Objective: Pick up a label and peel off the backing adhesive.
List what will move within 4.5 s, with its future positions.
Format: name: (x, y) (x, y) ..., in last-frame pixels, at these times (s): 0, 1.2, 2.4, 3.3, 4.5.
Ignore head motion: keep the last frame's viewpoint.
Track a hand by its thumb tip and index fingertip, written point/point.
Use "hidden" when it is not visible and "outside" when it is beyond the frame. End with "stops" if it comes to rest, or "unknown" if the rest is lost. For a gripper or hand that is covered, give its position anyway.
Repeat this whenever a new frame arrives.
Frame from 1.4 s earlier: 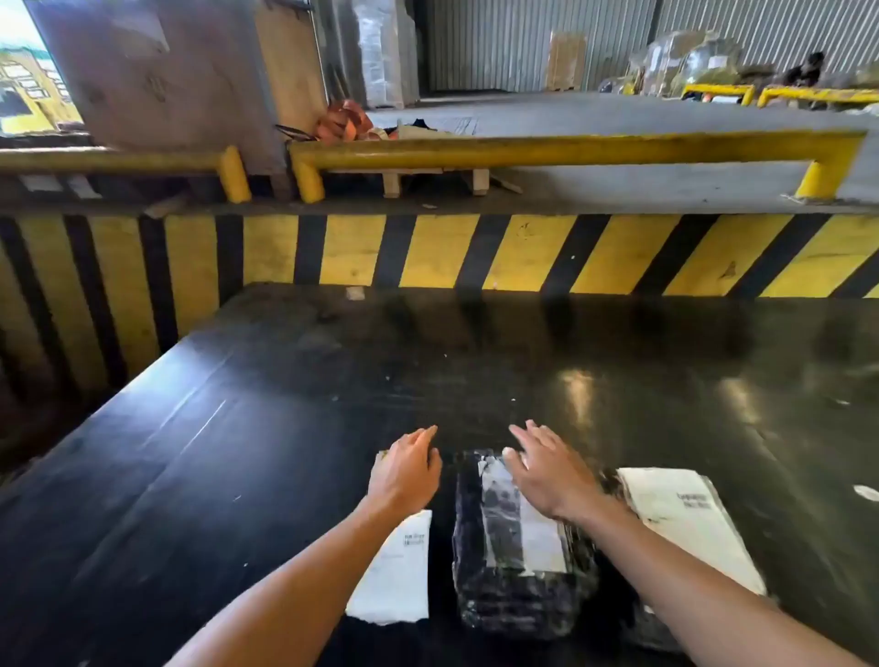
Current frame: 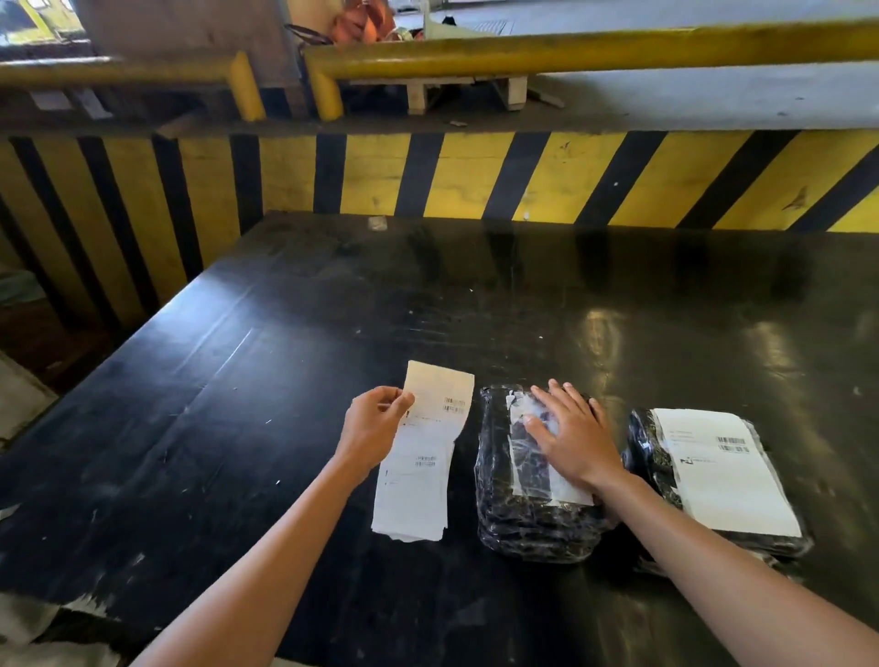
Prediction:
white shipping label: (435, 404) (563, 348) (560, 346) (568, 357) (530, 389)
left hand: (410, 392)/(410, 396) (559, 354)/(564, 340) (569, 356)/(574, 350) (575, 367)/(575, 360) (486, 386)/(505, 391)
right hand: (527, 416)/(529, 389) (593, 343)/(581, 348) (586, 351)/(579, 353) (591, 359)/(580, 368) (611, 399)/(606, 408)

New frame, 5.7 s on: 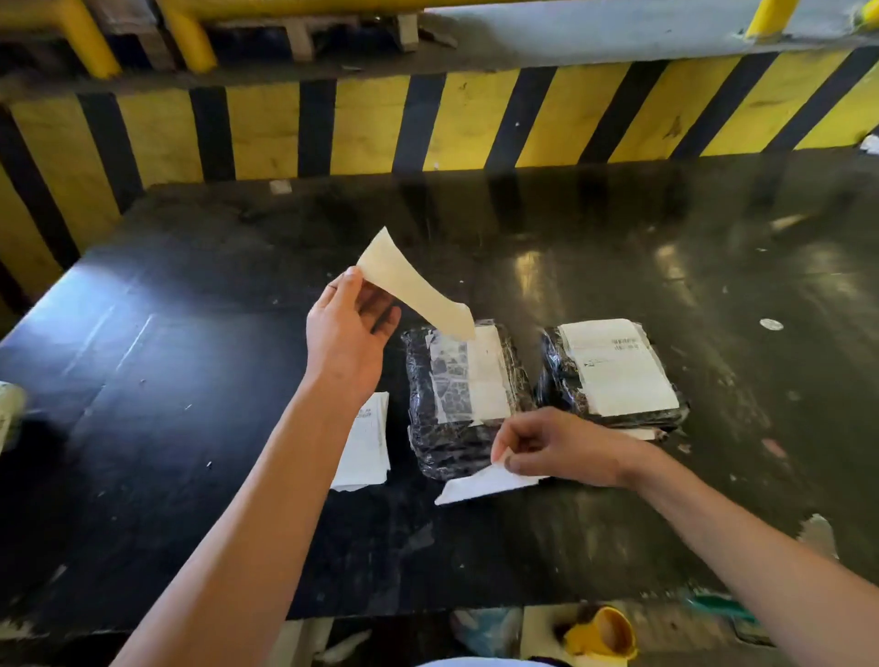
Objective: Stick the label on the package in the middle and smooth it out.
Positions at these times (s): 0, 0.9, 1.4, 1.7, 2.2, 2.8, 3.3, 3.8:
white shipping label: (411, 285) (451, 317) (464, 288) (494, 300) (478, 345) (470, 366) (469, 372) (469, 374)
white label backing paper: (485, 483) (534, 527) stops
left hand: (359, 275)/(369, 271) (407, 297)/(419, 298) (402, 296)/(431, 296) (436, 324)/(429, 309) (441, 338)/(437, 325) (434, 365)/(428, 343) (436, 372)/(431, 354) (443, 396)/(432, 365)
right hand: (504, 462)/(495, 464) (486, 385)/(494, 347) (510, 318)/(514, 284) (516, 306)/(522, 273) (511, 360)/(519, 323) (506, 384)/(495, 352) (506, 389)/(494, 355) (493, 405)/(490, 363)

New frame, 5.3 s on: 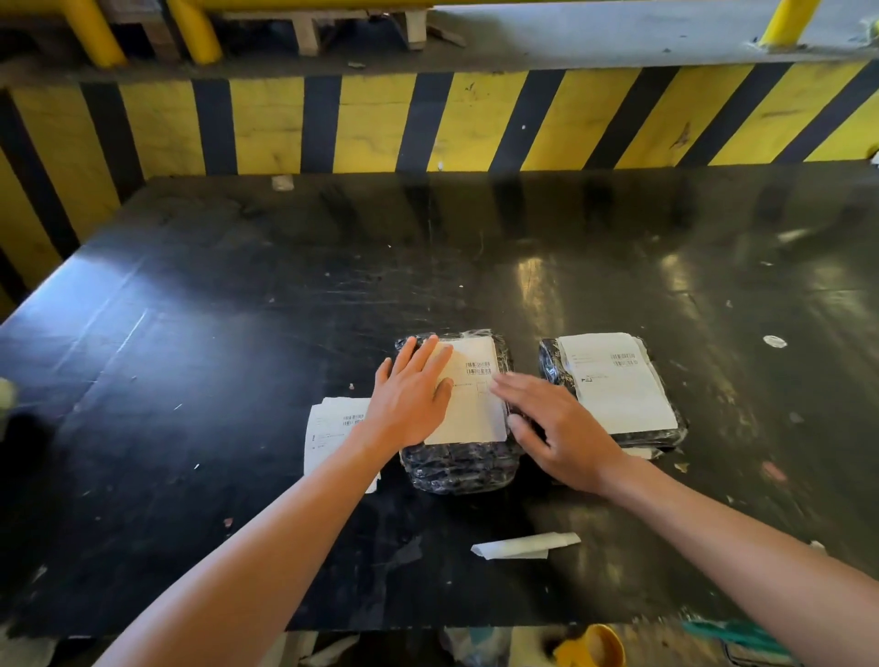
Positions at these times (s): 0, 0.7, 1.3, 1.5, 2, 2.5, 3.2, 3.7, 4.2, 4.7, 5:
left hand: (445, 376)/(447, 342) (409, 488)/(441, 460) (437, 383)/(439, 349) (438, 384)/(439, 350) (437, 387)/(438, 353) (437, 387)/(437, 354) (451, 384)/(446, 347) (463, 410)/(458, 368) (481, 446)/(478, 400) (462, 470)/(462, 422) (406, 480)/(418, 436)
right hand: (510, 414)/(493, 379) (487, 392)/(483, 355) (467, 390)/(464, 352) (498, 387)/(494, 351) (489, 420)/(484, 380) (486, 472)/(477, 419) (491, 413)/(490, 372) stops

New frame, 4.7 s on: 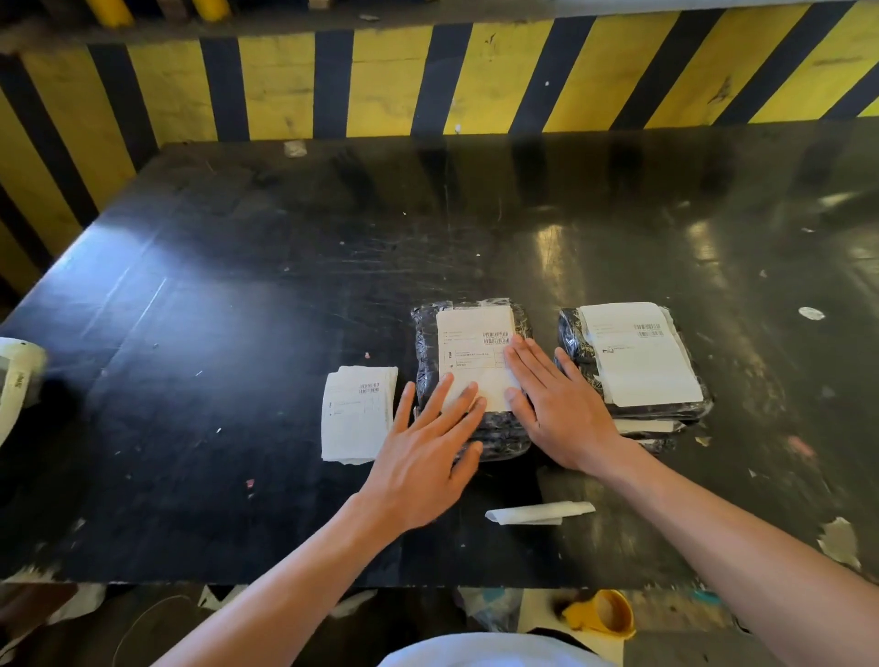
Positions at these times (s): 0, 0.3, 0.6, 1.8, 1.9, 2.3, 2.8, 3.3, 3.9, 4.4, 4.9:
white shipping label: (479, 358) (479, 358) (479, 358) (481, 319) (488, 296) (636, 248) (812, 337) (768, 385) (761, 398) stops
black plastic-wrapped package: (474, 364) (474, 364) (475, 364) (478, 330) (484, 309) (624, 259) (799, 348) (758, 392) (757, 406) stops
left hand: (478, 439)/(478, 391) (422, 447)/(434, 404) (443, 367)/(418, 334) (447, 317)/(415, 283) (460, 291)/(422, 254) (597, 246)/(550, 202) (781, 343)/(725, 298) (748, 399)/(704, 352) (801, 309)/(799, 262) (462, 301)/(456, 260) (343, 401)/(314, 402)
right hand: (510, 386)/(509, 344) (508, 385)/(506, 344) (516, 352)/(530, 316) (524, 299)/(527, 267) (529, 276)/(535, 243) (679, 233)/(684, 193) (846, 343)/(833, 305) (795, 391)/(780, 354) (778, 303)/(765, 278) (514, 294)/(511, 264) (454, 373)/(454, 336)

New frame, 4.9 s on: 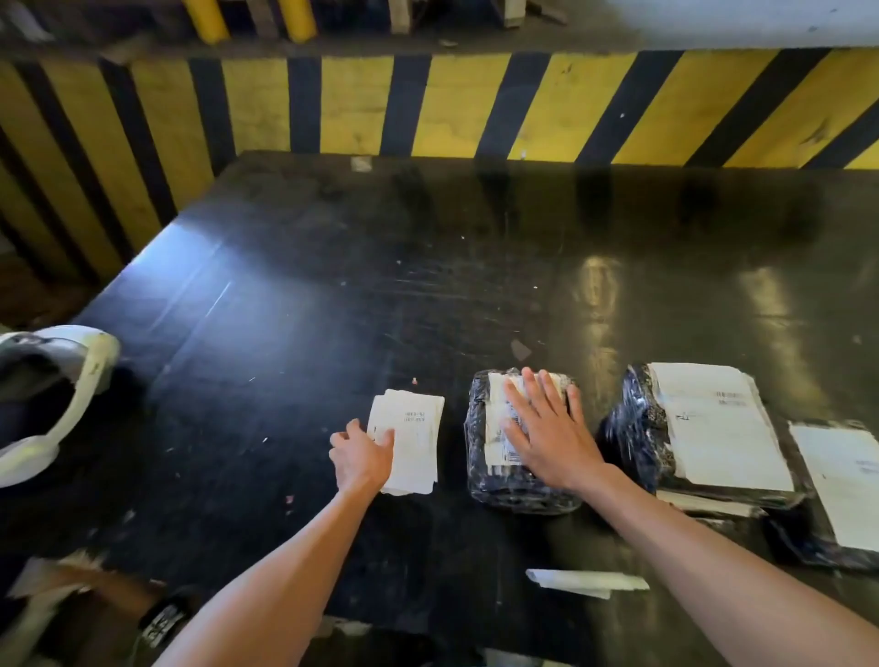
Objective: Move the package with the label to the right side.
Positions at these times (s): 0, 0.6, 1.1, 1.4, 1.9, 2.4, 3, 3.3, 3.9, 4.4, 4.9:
white shipping label: (405, 441) (403, 441) (428, 365) (501, 352) (522, 337) (530, 340) (532, 338) (534, 339) (521, 318) (530, 337) (531, 336)
left hand: (388, 428)/(358, 423) (365, 421)/(371, 439) (404, 345)/(403, 344) (461, 333)/(465, 336) (521, 342)/(519, 326) (529, 336)/(531, 328) (537, 338)/(537, 331) (537, 337)/(539, 331) (538, 337)/(537, 332) (544, 344)/(538, 342) (544, 350)/(538, 346)
right hand: (507, 417)/(509, 376) (507, 417)/(510, 375) (509, 402)/(507, 378) (559, 340)/(537, 351) (551, 343)/(552, 341) (557, 328)/(543, 333) (555, 333)/(543, 336) (560, 335)/(546, 337) (556, 337)/(543, 339) (552, 344)/(539, 351) (552, 340)/(538, 349)

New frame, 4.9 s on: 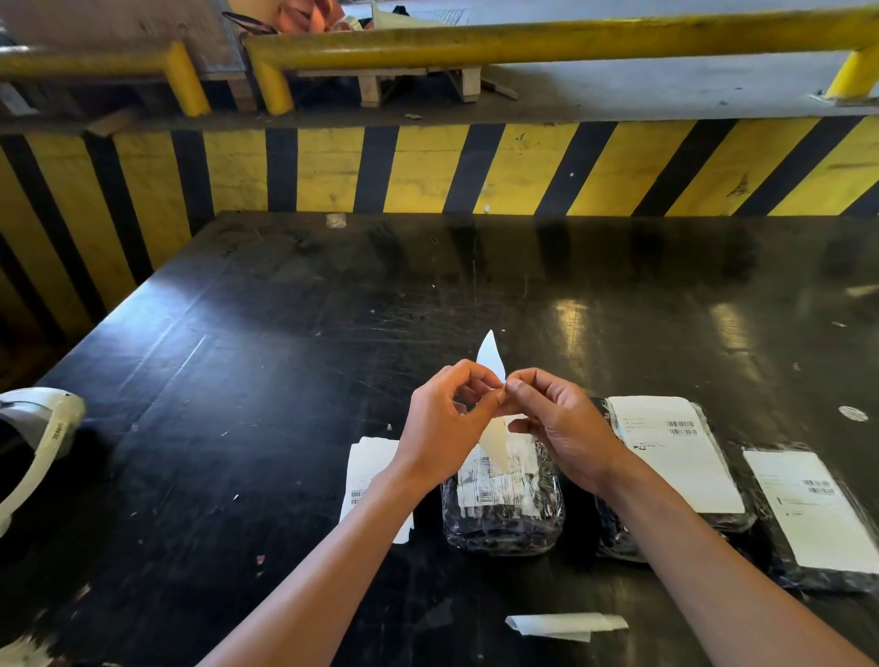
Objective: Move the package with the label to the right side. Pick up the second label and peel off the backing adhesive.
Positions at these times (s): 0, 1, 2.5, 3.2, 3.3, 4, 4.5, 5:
white shipping label: (492, 377) (476, 408) (384, 385) (441, 409) (447, 404) (498, 395) (501, 443) (502, 448)
white label backing paper: hidden (504, 432) (463, 473) (542, 613) stops
left hand: (503, 389)/(497, 386) (457, 402)/(467, 409) (340, 383)/(355, 378) (405, 402)/(418, 404) (416, 399)/(430, 403) (426, 385)/(446, 391) (465, 433)/(463, 414) (469, 440)/(464, 420)
right hand: (510, 379)/(498, 389) (506, 401)/(506, 409) (499, 472)/(491, 471) (532, 560)/(528, 548) (520, 515)/(522, 494) (534, 415)/(542, 389) (529, 436)/(545, 408) (529, 451)/(533, 427)

